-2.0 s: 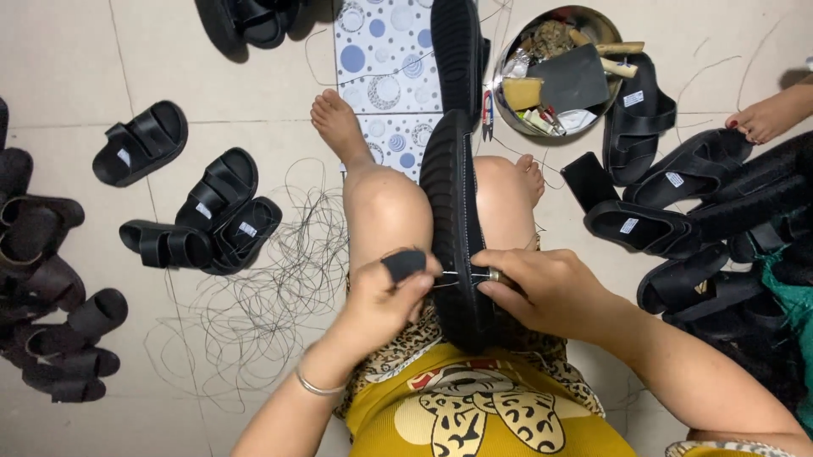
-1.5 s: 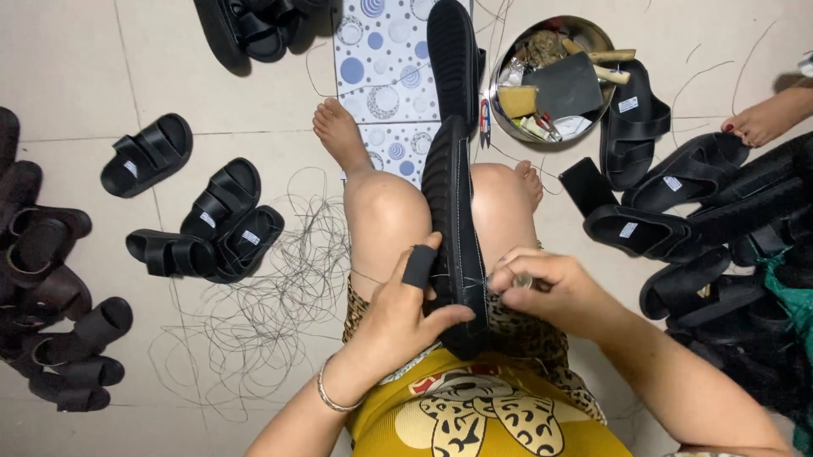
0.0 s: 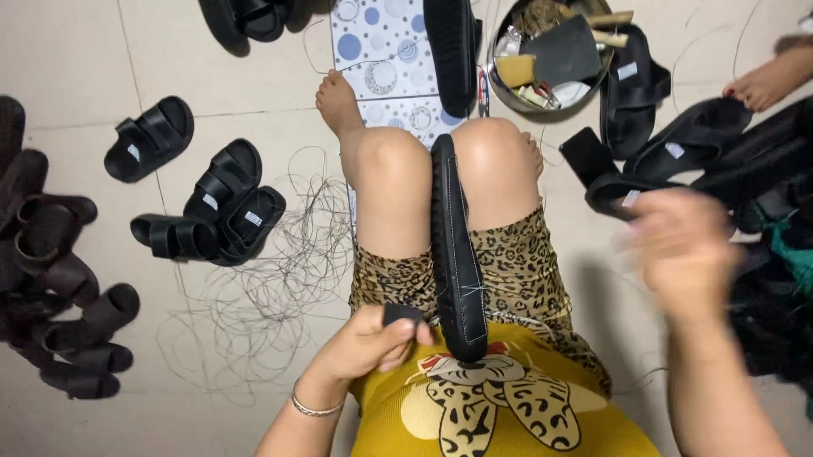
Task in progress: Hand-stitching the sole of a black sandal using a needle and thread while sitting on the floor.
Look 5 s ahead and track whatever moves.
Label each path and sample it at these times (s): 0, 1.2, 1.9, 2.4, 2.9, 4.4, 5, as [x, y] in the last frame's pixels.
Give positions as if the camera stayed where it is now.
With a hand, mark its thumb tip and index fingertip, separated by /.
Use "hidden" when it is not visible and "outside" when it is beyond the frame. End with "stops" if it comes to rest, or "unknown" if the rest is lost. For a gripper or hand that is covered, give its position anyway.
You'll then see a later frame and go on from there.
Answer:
black sandal with white stitching: [457, 249] [461, 253] [450, 247] [475, 217] stops
left hand: [415, 315]/[424, 333] [457, 331]/[448, 242] [463, 320]/[440, 227] [556, 355]/[566, 351] [561, 375]/[574, 318] [425, 233]/[421, 208] [394, 213]/[386, 190]
right hand: [654, 234]/[651, 207] [512, 317]/[480, 287] [465, 299]/[471, 282] [499, 359]/[490, 343] [564, 354]/[563, 363] [424, 256]/[402, 217] [421, 250]/[409, 220]

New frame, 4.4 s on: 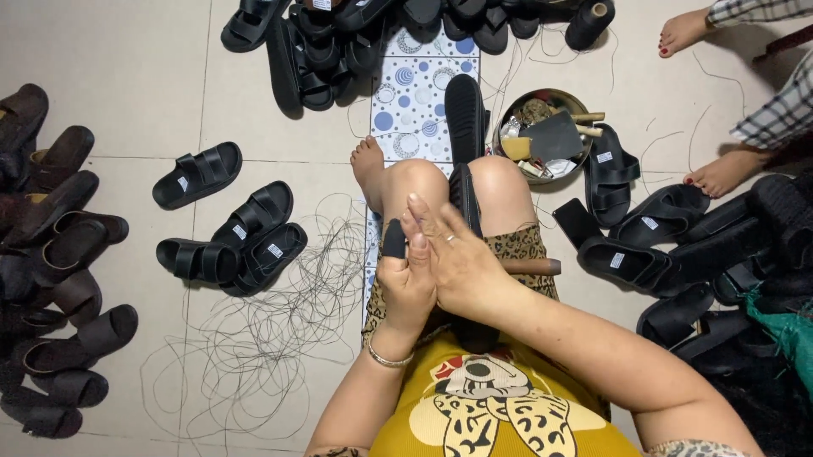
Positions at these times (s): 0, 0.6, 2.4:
left hand: [425, 237]/[422, 219] [400, 223]/[393, 208] [330, 265]/[384, 249]
right hand: [422, 265]/[406, 228] [416, 278]/[407, 252] [355, 347]/[341, 297]

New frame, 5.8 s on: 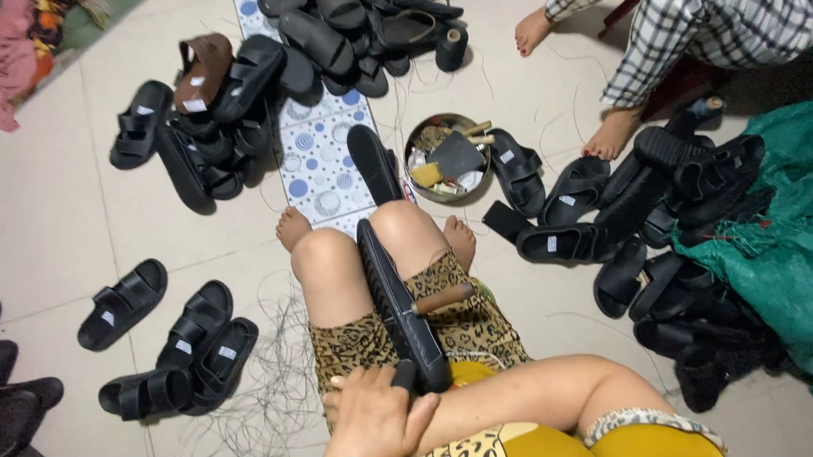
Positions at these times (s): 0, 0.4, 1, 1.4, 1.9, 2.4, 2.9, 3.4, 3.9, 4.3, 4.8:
left hand: [433, 398]/[399, 398] [396, 412]/[403, 402] [385, 388]/[418, 389] [370, 369]/[369, 329] [285, 378]/[340, 349] [381, 399]/[407, 401] [336, 435]/[350, 365] [308, 344]/[309, 303] [326, 351]/[337, 303] [330, 338]/[342, 336] [323, 353]/[332, 337]

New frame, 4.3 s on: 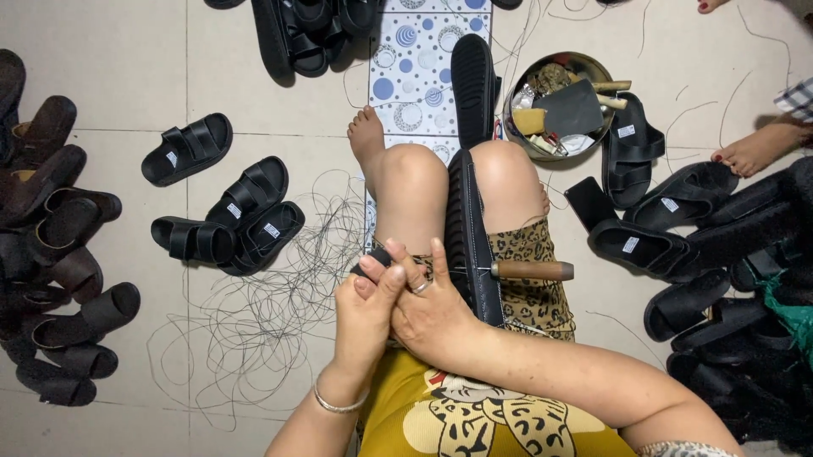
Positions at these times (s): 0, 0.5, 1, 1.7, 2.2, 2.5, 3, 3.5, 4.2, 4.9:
black sandal with white stitching: [471, 244] [471, 244] [475, 254] [474, 258] [471, 262] [467, 258] [478, 264] [478, 264] [475, 255] [469, 269]
wooden-handled stitching awl: [528, 270] [513, 273] [499, 275] [501, 274] [507, 282] [485, 278] [565, 284] [550, 292] hidden hidden
stitching thread: hidden hidden [460, 276] [463, 296] [468, 304] [436, 290] [464, 296] [490, 290] [481, 298] [473, 306]
left hand: [402, 270]/[410, 269] [397, 287]/[406, 270] [437, 320]/[438, 318] [449, 294]/[440, 254] [469, 319]/[460, 277] [437, 296]/[412, 259] [416, 303]/[406, 265] [368, 259]/[360, 224] [494, 330]/[444, 263] [440, 361]/[432, 360]
right hand: [384, 313]/[357, 275] [457, 286]/[448, 246] [492, 282]/[498, 270] [530, 294]/[500, 273] [523, 313]/[489, 279] [482, 289]/[482, 272] [553, 299]/[534, 289] [517, 303]/[516, 310] [516, 328]/[515, 333] [741, 219]/[753, 208]

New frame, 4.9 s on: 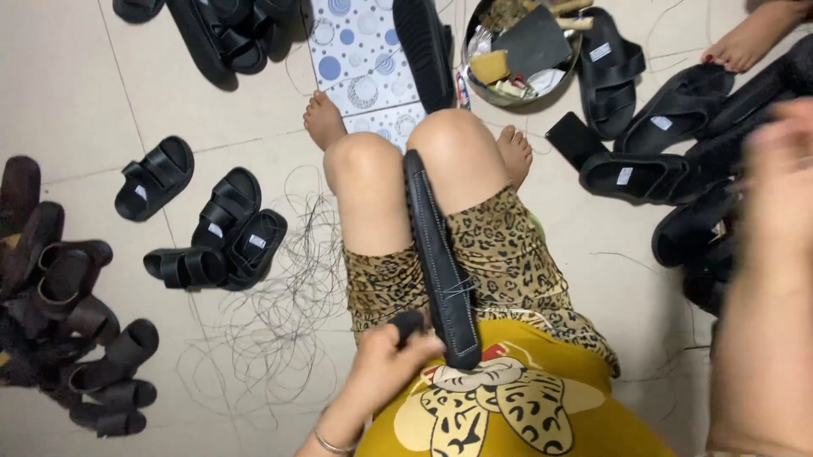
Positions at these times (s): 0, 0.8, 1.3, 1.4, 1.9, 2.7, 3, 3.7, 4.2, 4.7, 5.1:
wooden-handled stitching awl: hidden hidden [507, 298] [504, 297] [518, 289] [541, 276] [529, 312] [522, 282] [519, 264] hidden hidden
stitching thread: [462, 286] [370, 259] [453, 303] [453, 303] [455, 300] [458, 295] [467, 298] [464, 284] [466, 284] [458, 288] [462, 292]
left hand: [438, 346]/[431, 346] [273, 200]/[294, 208] [452, 342]/[423, 243] [450, 344]/[422, 245] [454, 336]/[415, 242] [346, 274]/[342, 254] [348, 276]/[328, 244] [413, 306]/[409, 296] [408, 312]/[378, 339] [407, 305]/[384, 329] [347, 301]/[377, 295]
right hand: [763, 132]/[780, 111] [517, 235]/[508, 240] [513, 350]/[468, 299] [510, 351]/[466, 301] [462, 308]/[465, 299] [520, 300]/[500, 285] [505, 334]/[509, 338] [578, 189]/[579, 194] [492, 271]/[494, 271] [492, 259]/[483, 262] [611, 180]/[628, 156]

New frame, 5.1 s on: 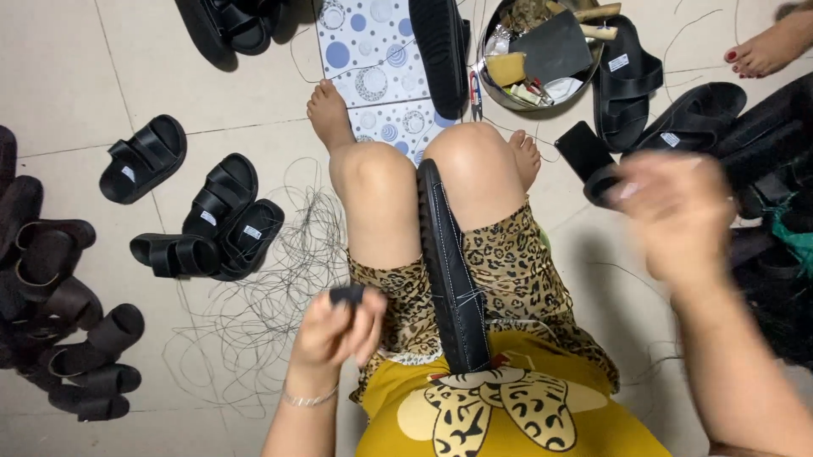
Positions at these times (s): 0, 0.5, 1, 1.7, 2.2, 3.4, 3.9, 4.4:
wooden-handled stitching awl: hidden hidden [514, 295] [480, 287] [522, 285] hidden hidden hidden
stitching thread: [467, 298] [385, 246] [463, 303] [464, 297] [465, 293] [410, 330] [472, 300] [377, 244]
left hand: [353, 306]/[383, 301] [288, 143]/[315, 145] [434, 313]/[412, 235] [458, 329]/[423, 255] [429, 305]/[429, 305] [372, 300]/[390, 318] [414, 244]/[441, 238] [290, 160]/[310, 177]
right hand: [623, 191]/[642, 168] [499, 275]/[510, 294] [515, 331]/[476, 295] [472, 294]/[459, 270] [560, 306]/[515, 267] [471, 279]/[471, 289] [493, 314]/[483, 295] [505, 237]/[502, 262]

